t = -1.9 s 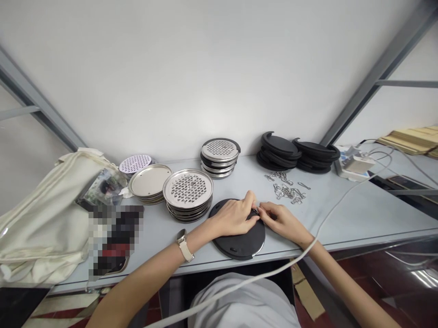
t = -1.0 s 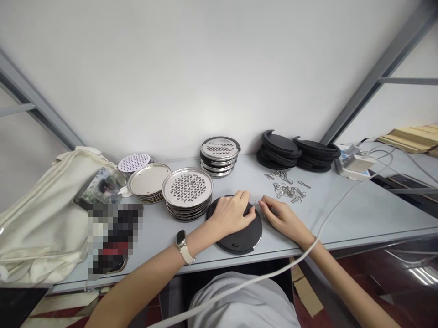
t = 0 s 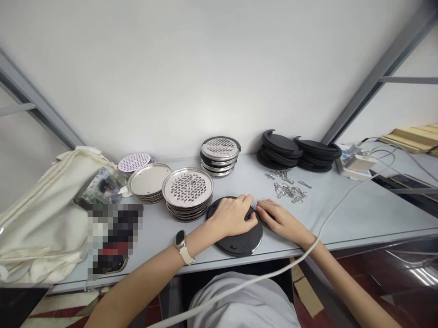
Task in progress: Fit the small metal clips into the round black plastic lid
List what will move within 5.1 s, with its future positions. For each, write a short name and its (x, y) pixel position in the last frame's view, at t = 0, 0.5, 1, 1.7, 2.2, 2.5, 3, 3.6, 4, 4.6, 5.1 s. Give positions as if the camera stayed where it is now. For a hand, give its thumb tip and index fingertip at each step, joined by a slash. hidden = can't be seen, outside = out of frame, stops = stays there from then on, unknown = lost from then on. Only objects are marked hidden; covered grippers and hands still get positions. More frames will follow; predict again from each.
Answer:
left hand: (254, 214)/(249, 207) (256, 214)/(250, 208) (256, 213)/(250, 209) (255, 213)/(251, 210) (257, 214)/(252, 212) (256, 213)/(254, 212) (254, 214)/(259, 199) (254, 215)/(258, 206) (254, 214)/(257, 207) stops
right hand: (257, 209)/(261, 219) (258, 209)/(260, 219) (258, 209)/(260, 219) (257, 209)/(262, 220) (259, 210)/(265, 221) (263, 208)/(272, 217) (256, 208)/(253, 215) (256, 209)/(254, 217) (256, 209)/(258, 219) (256, 209)/(255, 217) (257, 209)/(256, 216)

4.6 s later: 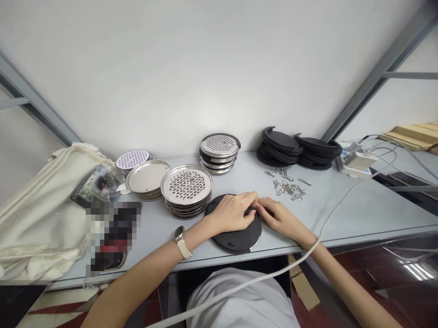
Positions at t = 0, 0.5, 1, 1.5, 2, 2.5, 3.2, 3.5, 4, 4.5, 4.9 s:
right hand: (255, 206)/(254, 214) (256, 206)/(255, 213) (256, 206)/(259, 215) (258, 209)/(257, 215) (259, 208)/(259, 215) (258, 208)/(259, 215) (260, 202)/(261, 208) (257, 206)/(257, 215) stops

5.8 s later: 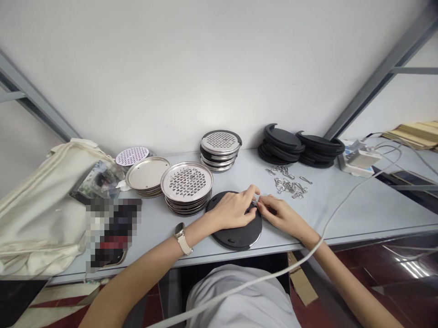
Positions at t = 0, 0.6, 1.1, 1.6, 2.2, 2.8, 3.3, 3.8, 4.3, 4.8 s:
left hand: (254, 209)/(259, 194) (253, 209)/(259, 195) (253, 209)/(258, 197) (253, 208)/(259, 196) (255, 208)/(257, 195) (255, 208)/(252, 199) (256, 208)/(250, 202) stops

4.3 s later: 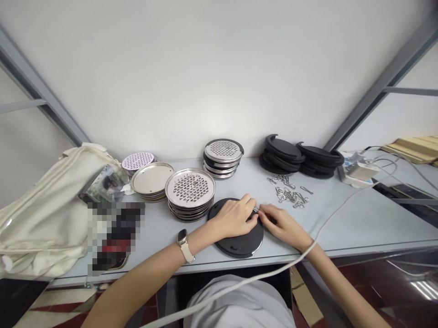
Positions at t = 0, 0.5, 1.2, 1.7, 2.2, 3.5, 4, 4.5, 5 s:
right hand: (259, 213)/(266, 223) (263, 211)/(271, 220) (260, 211)/(263, 220) (259, 211)/(256, 217) (260, 212)/(264, 223) (260, 213)/(264, 223) (261, 213)/(266, 222) (257, 209)/(254, 215) (258, 207)/(254, 213)

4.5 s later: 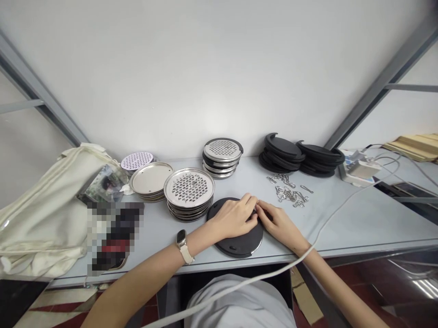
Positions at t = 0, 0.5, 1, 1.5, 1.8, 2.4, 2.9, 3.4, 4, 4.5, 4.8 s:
left hand: (256, 216)/(255, 208) (255, 215)/(255, 208) (254, 212)/(253, 208) (253, 211)/(255, 206) (253, 209)/(253, 205) (253, 206)/(251, 206) (250, 201)/(247, 201) (257, 215)/(249, 206) (256, 215)/(252, 210) stops
right hand: (256, 208)/(252, 214) (256, 207)/(253, 213) (257, 208)/(260, 217) (257, 208)/(256, 212) (257, 209)/(256, 212) (256, 210)/(254, 214) (258, 208)/(259, 217) (257, 210)/(264, 223) (257, 211)/(263, 224) (257, 211)/(261, 220) (258, 211)/(260, 217)

